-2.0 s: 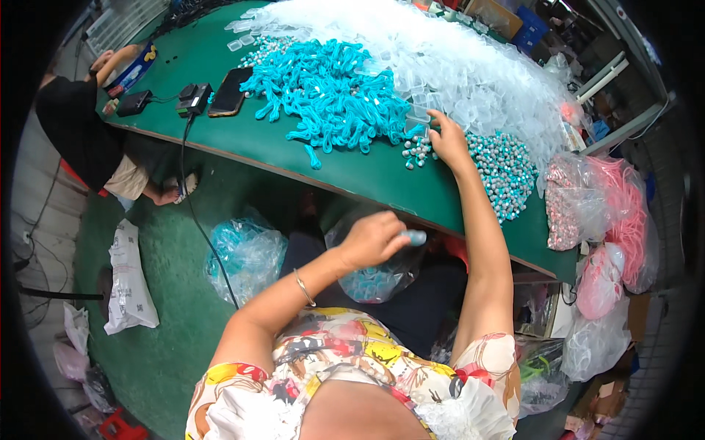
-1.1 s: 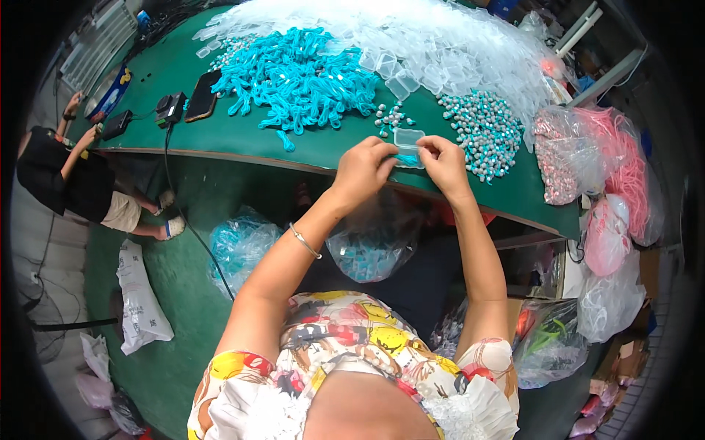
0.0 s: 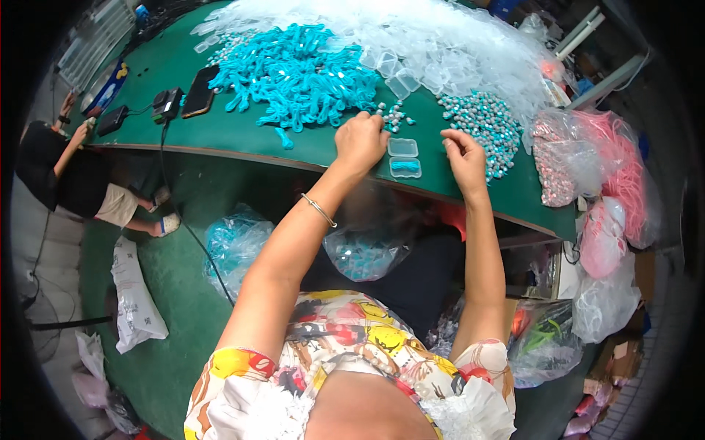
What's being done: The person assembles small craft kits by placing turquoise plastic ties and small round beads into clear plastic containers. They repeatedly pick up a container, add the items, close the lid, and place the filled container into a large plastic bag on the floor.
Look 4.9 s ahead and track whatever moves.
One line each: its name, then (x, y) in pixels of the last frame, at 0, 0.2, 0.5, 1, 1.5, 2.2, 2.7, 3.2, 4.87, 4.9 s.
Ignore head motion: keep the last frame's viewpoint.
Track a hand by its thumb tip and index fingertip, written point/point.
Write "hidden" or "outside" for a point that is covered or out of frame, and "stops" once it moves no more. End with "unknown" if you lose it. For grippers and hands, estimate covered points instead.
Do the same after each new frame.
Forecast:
left hand: (386, 133)/(379, 129) (383, 133)/(382, 128) (379, 133)/(378, 127) (379, 147)/(380, 142) (383, 153)/(383, 146) (398, 169)/(396, 161) (400, 181)/(399, 153) (406, 171)/(404, 156) (377, 133)/(376, 126) (376, 133)/(375, 127)
right hand: (445, 141)/(442, 134) (478, 136)/(476, 127) (457, 132)/(461, 126) (452, 125)/(454, 125) (454, 124)/(455, 122) (413, 171)/(411, 165) (412, 150)/(414, 137) (417, 171)/(418, 157) (442, 101)/(435, 92) (446, 105)/(440, 95)

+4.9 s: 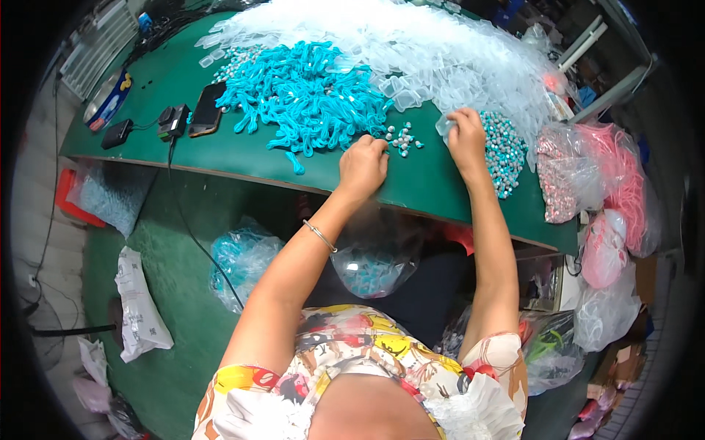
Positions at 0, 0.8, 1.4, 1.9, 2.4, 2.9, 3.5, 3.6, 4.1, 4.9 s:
clear plastic container: (446, 126) (423, 177) (425, 175) (415, 181) (417, 191) (416, 181) (417, 181) (417, 181) (419, 190) (410, 186)
left hand: (387, 155)/(385, 150) (390, 163)/(391, 156) (417, 190)/(419, 178) (410, 202)/(413, 177) (412, 202)/(413, 178) (411, 200)/(409, 163) (413, 203)/(411, 181) (412, 202)/(411, 176) (411, 202)/(412, 171) (409, 189)/(404, 184)
right hand: (455, 127)/(450, 117) (468, 162)/(468, 158) (436, 193)/(433, 190) (424, 164)/(422, 158) (388, 131)/(388, 124) (429, 190)/(430, 181) (426, 171)/(428, 161) (425, 173)/(427, 162) (431, 193)/(432, 183) (417, 185)/(415, 179)

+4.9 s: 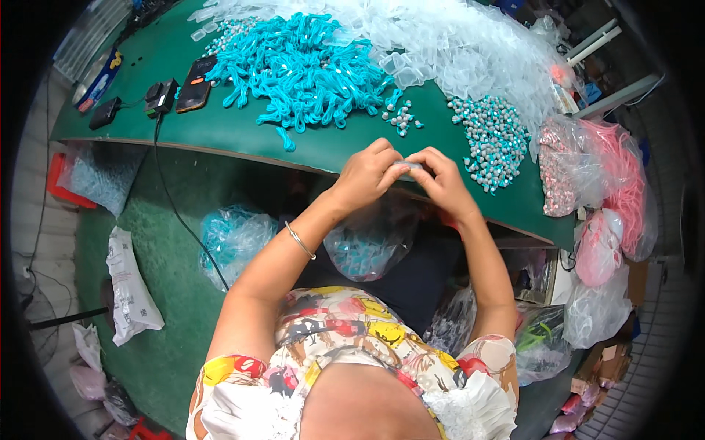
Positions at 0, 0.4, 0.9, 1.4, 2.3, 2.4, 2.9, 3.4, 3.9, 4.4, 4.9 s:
clear plastic container: (407, 167) (407, 224) hidden hidden hidden hidden hidden hidden hidden hidden hidden
clear plastic container: hidden hidden hidden (433, 150) (417, 166) (417, 166) (417, 170) (408, 165) (399, 162) stops
left hand: (405, 170)/(400, 164) (402, 229)/(400, 216) (390, 149)/(390, 137) (402, 137)/(401, 128) (392, 142)/(393, 137) (395, 150)/(397, 144) (402, 169)/(406, 167) (396, 183)/(402, 158) (392, 183)/(389, 160) stops
right hand: (413, 167)/(412, 160) (412, 88)/(407, 77) (404, 75)/(388, 64) (436, 140)/(427, 130) (454, 118)/(458, 115) (455, 120)/(457, 119) (428, 182)/(431, 180) (426, 152)/(421, 147) (384, 106)/(382, 96) (383, 110)/(382, 100) (381, 112)/(382, 103)

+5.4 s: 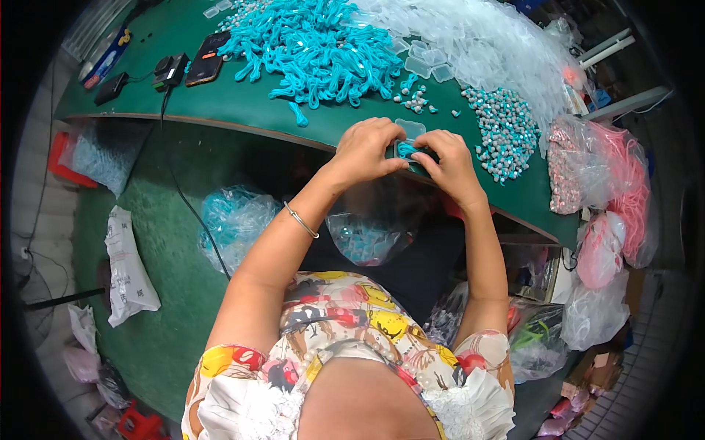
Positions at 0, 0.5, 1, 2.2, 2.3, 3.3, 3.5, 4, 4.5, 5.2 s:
clear plastic container: (409, 141) (411, 143) (413, 146) (406, 213) (395, 220) hidden hidden hidden hidden hidden
clear plastic container: hidden hidden hidden (417, 62) (426, 58) (420, 146) (420, 146) (420, 146) (421, 145) (413, 138)
left hand: (403, 165)/(400, 141) (404, 165)/(402, 140) (407, 161)/(406, 125) (401, 220)/(398, 208) (391, 223)/(388, 213) (381, 107)/(385, 97) (389, 105)/(389, 98) (398, 115)/(401, 106) (417, 153)/(418, 146) (410, 164)/(409, 141)
right hand: (417, 156)/(420, 146) (429, 139)/(426, 129) (429, 143)/(431, 129) (426, 76)/(426, 73) (436, 75)/(436, 74) (453, 115)/(455, 113) (451, 125)/(451, 120) (447, 142)/(446, 137) (441, 139)/(441, 131) (422, 155)/(421, 146)

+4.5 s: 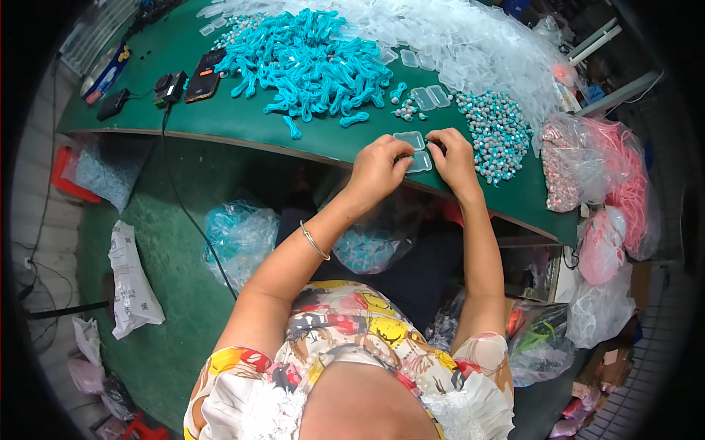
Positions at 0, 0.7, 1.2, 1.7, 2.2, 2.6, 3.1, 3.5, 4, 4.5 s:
clear plastic container: (413, 152) (404, 146) (403, 159) (398, 148) (399, 147) (409, 160) (400, 159) (396, 215) hidden hidden
clear plastic container: (431, 98) (431, 98) (431, 98) (431, 98) (431, 98) (431, 98) (431, 98) (425, 97) (444, 110) (403, 151)
turquoise tie: (354, 119) (354, 119) (356, 120) (398, 153) (399, 156) (403, 160) hidden hidden hidden hidden
left hand: (409, 160)/(409, 153) (402, 171)/(401, 149) (393, 172)/(393, 151) (392, 172)/(390, 148) (392, 169)/(391, 146) (396, 170)/(400, 142) (395, 164)/(389, 159) (395, 218)/(392, 209) (398, 118)/(400, 109) (375, 123)/(366, 119)
right hand: (432, 145)/(432, 137) (414, 161)/(413, 153) (365, 122)/(359, 111) (411, 158)/(411, 149) (411, 136)/(408, 124) (413, 162)/(414, 145) (403, 162)/(402, 156) (420, 99)/(428, 77) (441, 108)/(449, 106) (425, 161)/(419, 151)

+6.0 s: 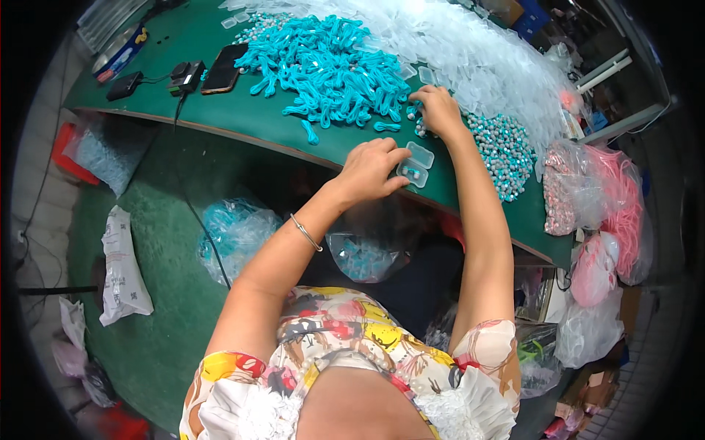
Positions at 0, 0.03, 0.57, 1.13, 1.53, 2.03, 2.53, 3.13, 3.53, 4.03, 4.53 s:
clear plastic container: (415, 164) (415, 165) (413, 163) (411, 163) (411, 163) (410, 163) (413, 164) (415, 175) (419, 179) hidden hidden
clear plastic container: hidden hidden hidden hidden hidden hidden hidden hidden hidden (443, 133) (417, 166)
turquoise tie: (414, 109) (413, 110) (417, 157) (407, 169) (410, 166) (407, 168) (411, 167) hidden hidden hidden hidden
left hand: (403, 182)/(407, 154) (404, 182)/(408, 154) (404, 183)/(404, 157) (403, 183)/(402, 156) (404, 184)/(402, 157) (404, 184)/(402, 157) (406, 183)/(405, 153) (407, 176)/(399, 169) (411, 185)/(406, 173) (396, 242)/(392, 236) (406, 133)/(410, 126)
right hand: (420, 108)/(414, 102) (420, 107)/(412, 101) (428, 166)/(430, 160) (419, 171)/(419, 166) (426, 170)/(426, 162) (427, 170)/(421, 165) (423, 154)/(425, 145) (413, 182)/(415, 170) (450, 116)/(455, 106) (446, 155)/(448, 149) (448, 156)/(448, 151)

